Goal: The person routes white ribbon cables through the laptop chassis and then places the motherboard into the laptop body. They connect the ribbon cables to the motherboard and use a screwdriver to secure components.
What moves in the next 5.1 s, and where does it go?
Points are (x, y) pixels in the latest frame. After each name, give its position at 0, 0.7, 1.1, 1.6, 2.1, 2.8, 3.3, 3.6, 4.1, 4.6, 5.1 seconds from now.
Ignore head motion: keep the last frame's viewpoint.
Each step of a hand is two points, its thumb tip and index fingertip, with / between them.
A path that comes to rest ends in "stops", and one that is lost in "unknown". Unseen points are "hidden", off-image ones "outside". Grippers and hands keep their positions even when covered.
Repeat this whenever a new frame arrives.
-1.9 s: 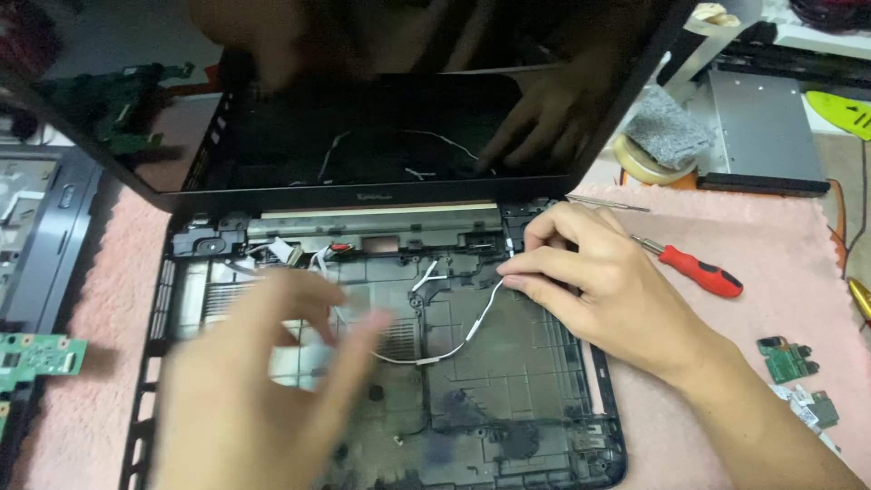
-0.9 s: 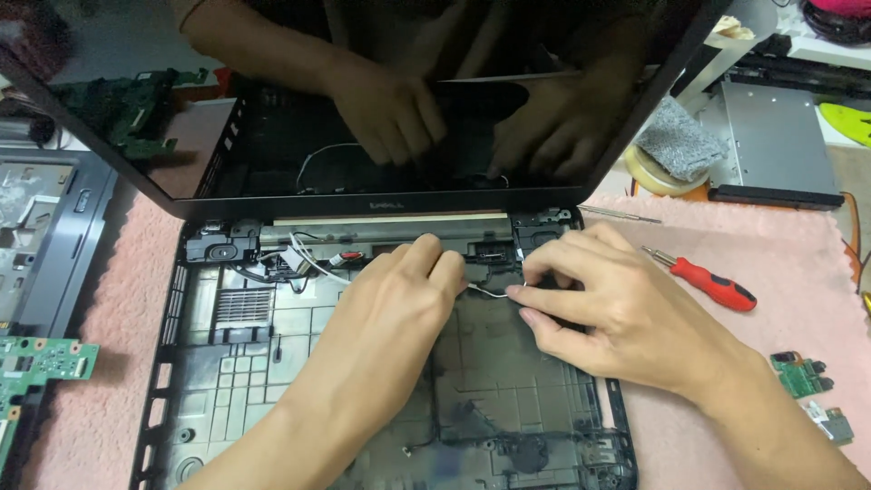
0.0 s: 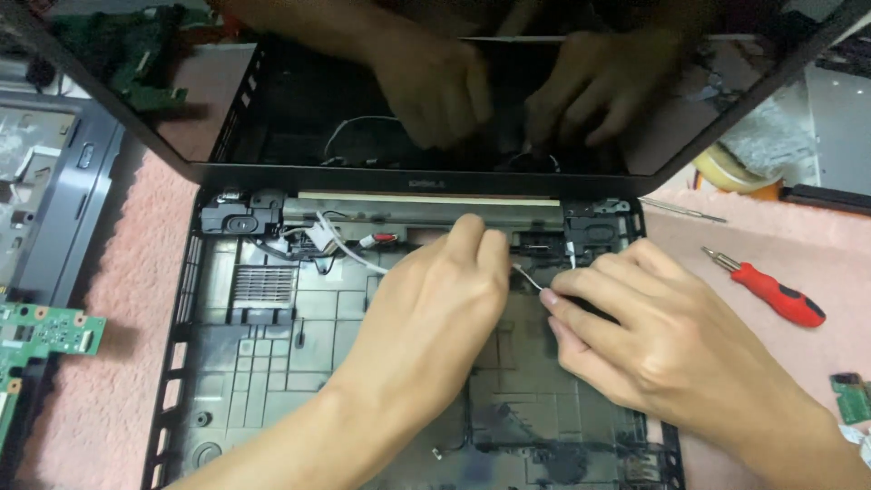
thin white and black antenna cable: (521, 274) (526, 283) (526, 286) (527, 286) (534, 290) (546, 290) (548, 291) (551, 286) (549, 288) (548, 293) (516, 302)
left hand: (445, 290)/(480, 285) (505, 281)/(467, 302) (508, 280)/(473, 300) (508, 273)/(484, 293) (516, 288)/(506, 292) (519, 283)/(510, 288) (533, 288)/(526, 293) (538, 283)/(533, 283) (534, 287)/(527, 292) (518, 297)/(523, 319) (502, 318)/(498, 335)
right hand: (550, 316)/(553, 305) (556, 315)/(564, 323) (556, 321)/(547, 311) (552, 343)/(556, 324) (600, 305)/(593, 299) (573, 318)/(573, 312) (568, 301)/(573, 297) (567, 294)/(581, 298) (570, 311)/(581, 308) (571, 313)/(572, 311) (566, 305)/(556, 291)

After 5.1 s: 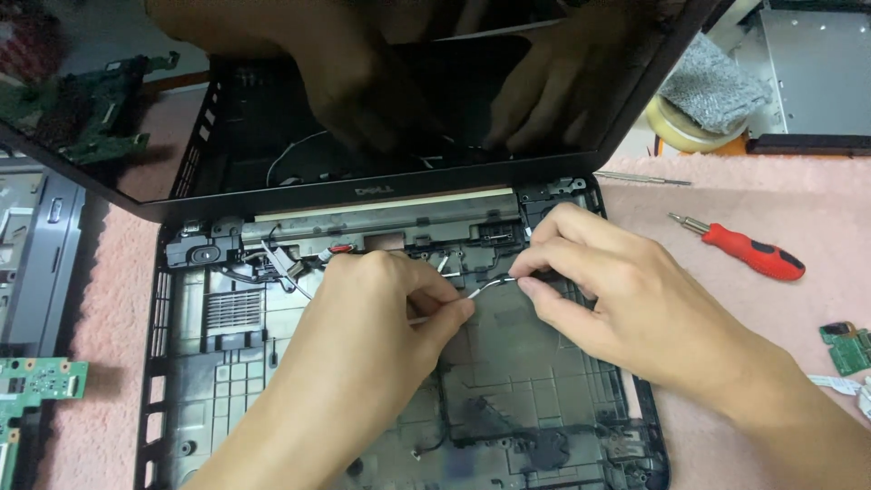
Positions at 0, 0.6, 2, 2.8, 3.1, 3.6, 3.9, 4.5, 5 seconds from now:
thin white and black antenna cable: (476, 293) (468, 289) (418, 299) (412, 327) (426, 349) (437, 354) (430, 352) (419, 345) (429, 350)
left hand: (464, 310)/(462, 327) (455, 306)/(440, 316) (329, 342)/(373, 351) (389, 342)/(386, 381) (412, 371)/(409, 412) (436, 379)/(425, 420) (431, 371)/(422, 414) (418, 367)/(420, 386) (432, 366)/(427, 395)
right hand: (525, 290)/(516, 277) (525, 288)/(500, 270) (500, 315)/(447, 286) (511, 317)/(450, 286) (516, 311)/(452, 291) (526, 307)/(444, 291) (509, 302)/(439, 293) (492, 305)/(440, 300) (492, 323)/(466, 327)

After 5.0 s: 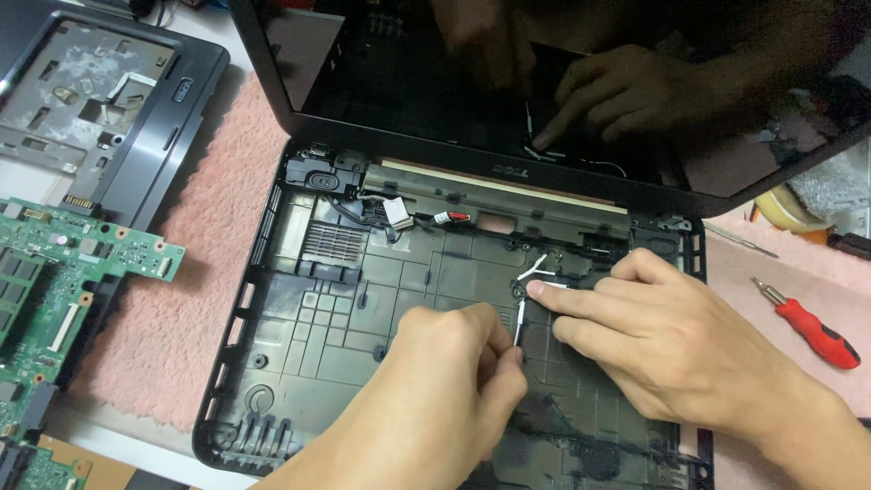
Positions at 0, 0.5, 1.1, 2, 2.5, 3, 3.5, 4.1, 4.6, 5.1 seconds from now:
thin white and black antenna cable: (517, 338) (521, 308) (512, 355) (464, 338) (529, 350) (533, 340) (528, 346) (525, 346) (522, 355) (525, 368)
slim silver precision screwdriver: (742, 241) (742, 241) (742, 241) (721, 230) (795, 275) (623, 284) (612, 301) (608, 324) (604, 346) (606, 350)
left hand: (517, 354)/(504, 379) (509, 327)/(502, 331) (541, 347)/(542, 362) (438, 315)/(436, 346) (522, 467)/(542, 371) (546, 362)/(498, 385) (538, 384)/(532, 361) (535, 381)/(529, 363) (530, 372)/(514, 371) (541, 409)/(523, 382)
right hand: (593, 329)/(558, 327) (580, 316)/(566, 319) (564, 335)/(558, 334) (742, 250)/(727, 237) (812, 296)/(799, 267) (584, 300)/(600, 286) (575, 305)/(577, 296) (583, 321)/(587, 323) (575, 340)/(585, 346) (578, 344)/(586, 351)

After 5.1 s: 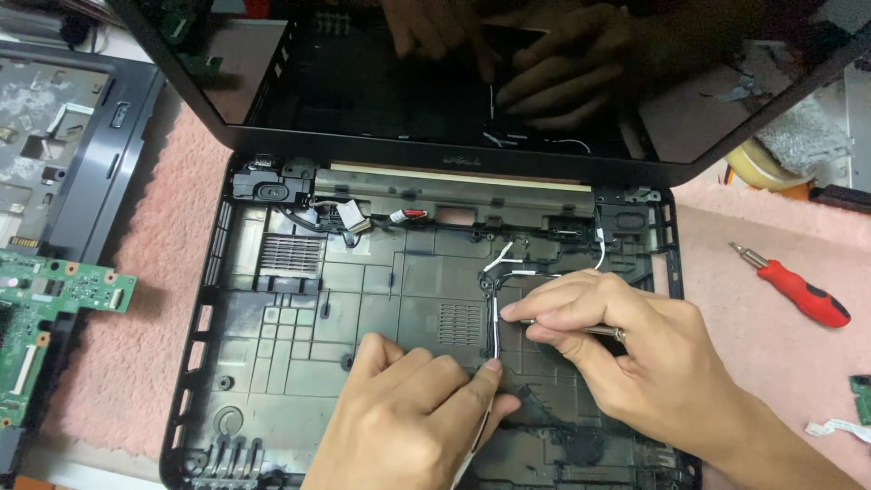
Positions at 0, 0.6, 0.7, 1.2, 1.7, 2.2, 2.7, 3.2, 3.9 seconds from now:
thin white and black antenna cable: (497, 354) (489, 375) (487, 377) (498, 378) (507, 380) (489, 382) (485, 382) (504, 390) (500, 378)
left hand: (516, 393)/(496, 368) (454, 423)/(463, 394) (479, 469)/(461, 413) (480, 450)/(495, 412) (502, 432)/(496, 431) (465, 416)/(456, 417) outside/(445, 411) outside/(526, 449) (468, 397)/(499, 390)
right hand: (548, 323)/(554, 330) (541, 327)/(545, 325) (538, 327)/(545, 326) (540, 327)/(544, 324) (540, 329)/(545, 323) (538, 328)/(544, 327) (531, 329)/(541, 324) (532, 326)/(540, 322) (532, 329)/(534, 318)

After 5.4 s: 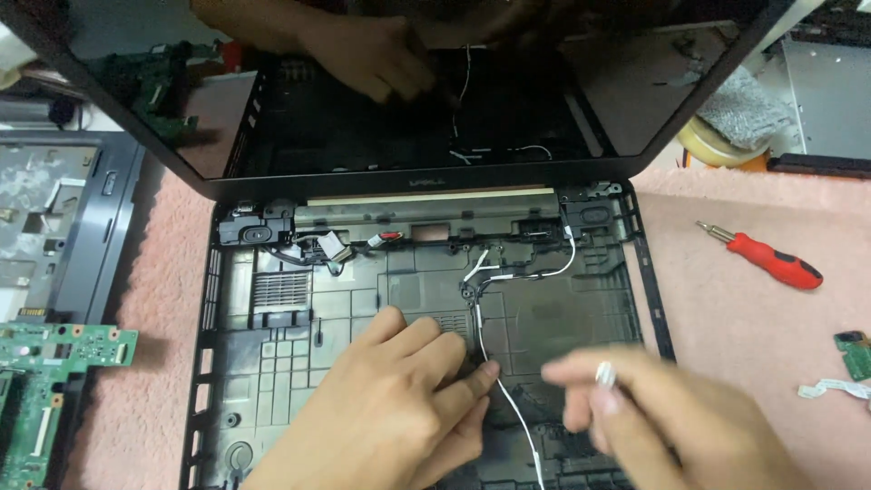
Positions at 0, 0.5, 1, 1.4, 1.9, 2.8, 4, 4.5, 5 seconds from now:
slim silver precision screwdriver: (604, 377) outside (559, 430) (562, 440) (566, 454) (566, 450) hidden hidden hidden
left hand: (493, 401)/(488, 371) (482, 401)/(487, 365) (472, 402)/(471, 373) (479, 390)/(456, 385) (484, 405)/(466, 381) (474, 417)/(468, 389) (478, 455)/(470, 398) (487, 437)/(457, 431) (497, 437)/(486, 422)
right hand: (592, 394)/(548, 378) (540, 465)/(534, 380) (547, 419)/(534, 405) (555, 440)/(529, 394) (540, 405)/(515, 383) (547, 403)/(519, 385) (585, 467)/(529, 381) (588, 429)/(615, 453) (592, 423)/(617, 432)

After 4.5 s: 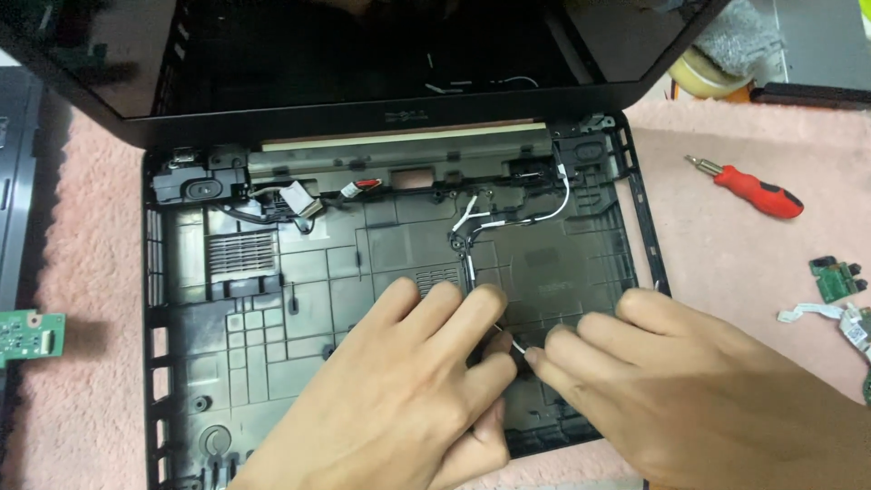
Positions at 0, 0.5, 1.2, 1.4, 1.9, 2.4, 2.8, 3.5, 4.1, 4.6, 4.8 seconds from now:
slim silver precision screwdriver: hidden hidden (619, 440) (618, 443) (637, 439) (657, 434) (674, 430) (645, 431) (616, 439) (609, 452) (610, 433)
left hand: (498, 395)/(464, 392) (507, 394)/(492, 380) (508, 456)/(518, 351) (514, 457)/(519, 352) (521, 458)/(524, 341) (560, 459)/(521, 351) (536, 460)/(528, 359) (550, 477)/(523, 353) (498, 364)/(533, 335) (560, 455)/(521, 348) (555, 471)/(518, 350)
right hand: (593, 375)/(617, 395) (596, 369)/(619, 375) (643, 383)/(533, 347) (620, 391)/(532, 348) (595, 385)/(608, 425) (585, 392)/(604, 417) (638, 390)/(595, 359) (591, 376)/(560, 354) (556, 449)/(535, 355) (550, 437)/(528, 351) (569, 441)/(529, 355)

